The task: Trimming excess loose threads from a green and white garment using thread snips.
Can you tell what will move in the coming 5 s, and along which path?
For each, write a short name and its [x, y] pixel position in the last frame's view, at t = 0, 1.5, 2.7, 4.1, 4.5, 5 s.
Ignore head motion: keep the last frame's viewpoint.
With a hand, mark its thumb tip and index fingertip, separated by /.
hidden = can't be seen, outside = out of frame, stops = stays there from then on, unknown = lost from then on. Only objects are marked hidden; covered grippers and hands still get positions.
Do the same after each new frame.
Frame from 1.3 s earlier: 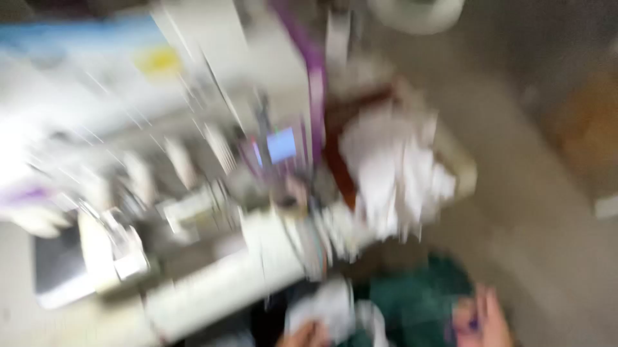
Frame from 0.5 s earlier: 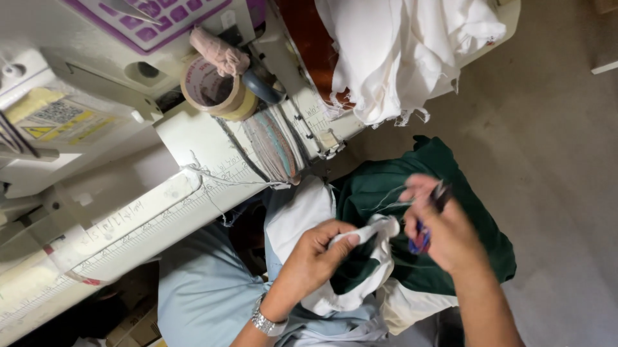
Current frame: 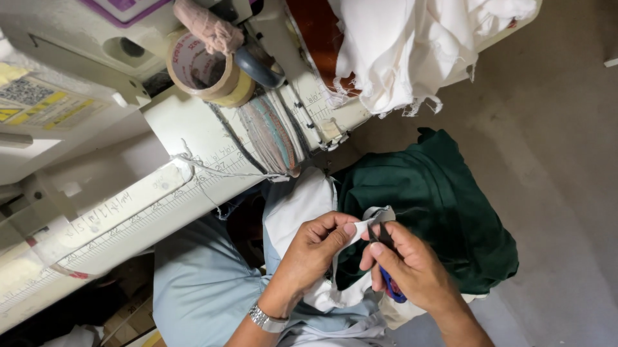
green and white garment: [372, 204] [352, 202] [350, 200] [333, 233] [322, 249] [325, 256]
blue-handled thread snips: [386, 262] [376, 262] [365, 246] [358, 260] [347, 278] [344, 283]
left hand: [352, 226]/[361, 229] [348, 226]/[358, 230] [334, 234]/[340, 226] [309, 294]/[305, 298] [278, 331]/[274, 341] [272, 340]/[273, 340]
right hand: [372, 245]/[363, 240] [364, 248]/[362, 246] [349, 242]/[351, 248] [346, 269]/[344, 253] [344, 285]/[330, 279] [335, 285]/[331, 281]

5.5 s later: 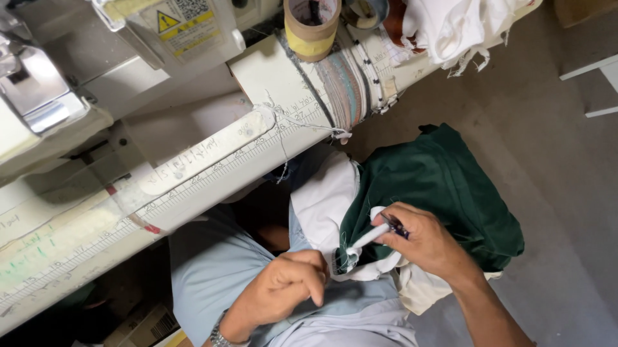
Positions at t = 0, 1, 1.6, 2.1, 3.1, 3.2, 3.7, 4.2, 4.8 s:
green and white garment: [369, 204] [375, 211] [360, 208] [385, 204] [368, 205] [366, 206] stops
blue-handled thread snips: [395, 227] [522, 207] [381, 205] [415, 247] [389, 269] [387, 269] [384, 267] [387, 261] [392, 254]
left hand: [320, 282]/[321, 304] [296, 236]/[299, 234] [310, 214]/[306, 196] [350, 234]/[355, 230] [363, 227]/[367, 238] stops
right hand: [377, 237]/[376, 226] [512, 182]/[510, 190] [364, 214]/[360, 207] [393, 241]/[397, 235] [380, 255]/[370, 251] [379, 257]/[369, 252] [374, 256]/[371, 266] [374, 254]/[372, 260] [377, 251]/[378, 259]

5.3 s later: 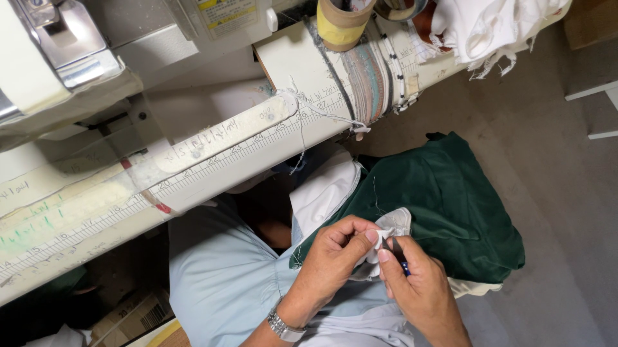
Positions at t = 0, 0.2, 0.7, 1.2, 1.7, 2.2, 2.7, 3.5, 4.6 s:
blue-handled thread snips: [401, 258] [401, 257] [398, 261] [388, 247] [392, 242] [397, 256] [396, 256] [397, 255] [442, 257]
left hand: [375, 232]/[378, 240] [376, 232]/[379, 241] [375, 236]/[377, 243] [378, 238]/[377, 244] [382, 238]/[385, 242] [372, 232]/[378, 240] [368, 227]/[377, 235] [369, 243]/[377, 234] [381, 249]/[376, 249]
right hand: [384, 254]/[384, 263] [385, 252]/[381, 260] [384, 257]/[387, 250] [384, 250]/[379, 256] [389, 248]/[389, 265] [385, 256]/[374, 255] [382, 254]/[374, 252] [380, 250]/[380, 261] [413, 256]/[421, 252]

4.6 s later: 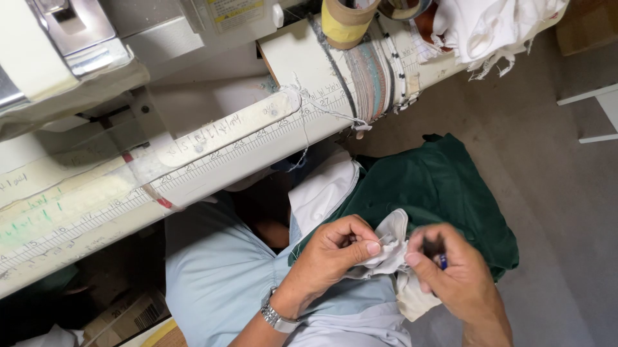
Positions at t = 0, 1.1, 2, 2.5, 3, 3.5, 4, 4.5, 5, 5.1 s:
blue-handled thread snips: [437, 254] [428, 229] [433, 245] [422, 263] [438, 245] [434, 242] [436, 239] stops
left hand: [378, 246]/[373, 247] [358, 311]/[359, 317] [384, 249]/[382, 247] [378, 245]/[385, 243] [375, 250]/[366, 255] [385, 242]/[376, 251] [378, 242]/[373, 247] [372, 241]/[367, 248] [382, 243]/[377, 246] [384, 244]/[377, 249]
right hand: [409, 254]/[417, 250] [394, 236]/[402, 232] [405, 230]/[390, 230] [394, 254]/[410, 274] [419, 223]/[441, 241] [420, 216]/[426, 240] [441, 201]/[447, 228] [441, 196]/[448, 223] [443, 193]/[444, 219] [449, 192]/[449, 219]

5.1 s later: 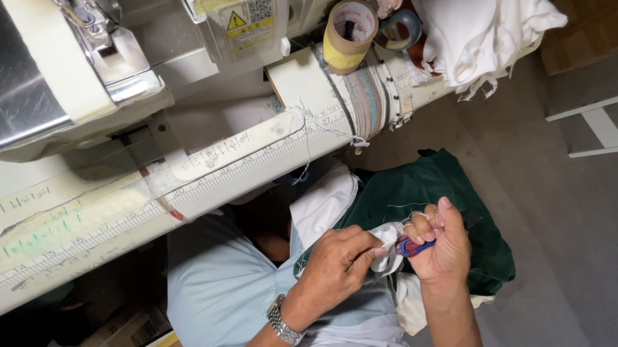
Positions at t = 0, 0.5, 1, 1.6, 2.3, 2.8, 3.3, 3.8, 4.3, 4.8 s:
blue-handled thread snips: [430, 241] [436, 237] [433, 241] [490, 228] [381, 269] [378, 262] stops
left hand: [382, 248]/[375, 254] [357, 243]/[354, 251] [379, 242]/[375, 249] [344, 231]/[340, 239] [357, 231]/[363, 233] [354, 226]/[361, 237] [356, 226]/[362, 237] [355, 226]/[362, 238] [355, 226]/[362, 238] [356, 230]/[356, 243]
right hand: [441, 200]/[442, 226] [461, 197]/[459, 221] [464, 199]/[458, 223] [535, 191]/[519, 221] [369, 255]/[357, 240] [367, 252]/[362, 252] [369, 251]/[363, 250] [370, 251]/[363, 249] [369, 252]/[362, 249] [364, 251]/[364, 265]

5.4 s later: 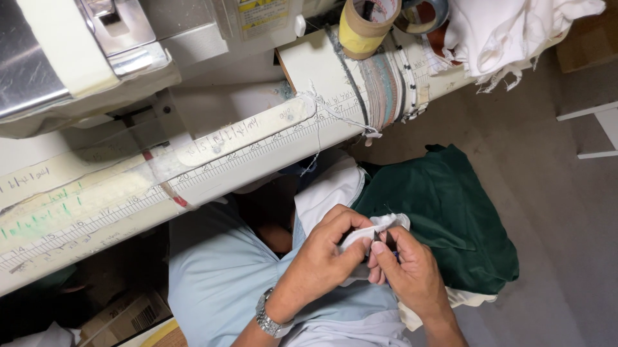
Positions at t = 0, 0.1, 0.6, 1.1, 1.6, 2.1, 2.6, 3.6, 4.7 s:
green and white garment: [377, 209] [376, 209] [380, 211] [383, 211] [383, 211] [394, 210] [392, 211] [404, 207] [364, 256]
blue-handled thread snips: [388, 249] [389, 250] [403, 270] [413, 278] [407, 241] [405, 254] [412, 240] [426, 253] [473, 242]
left hand: [368, 238]/[371, 233] [367, 240]/[378, 225] [374, 242]/[377, 220] [382, 246]/[381, 248] [373, 240]/[369, 244] [382, 254]/[378, 257] [379, 274]/[362, 279] [410, 272]/[397, 240] [298, 319]/[314, 301]
right hand: [375, 243]/[376, 258] [375, 246]/[375, 257] [396, 253]/[393, 263] [396, 265]/[401, 276] [381, 246]/[383, 240] [384, 250]/[378, 247] [387, 253]/[387, 236] [401, 245]/[394, 250] [484, 217]/[477, 205]

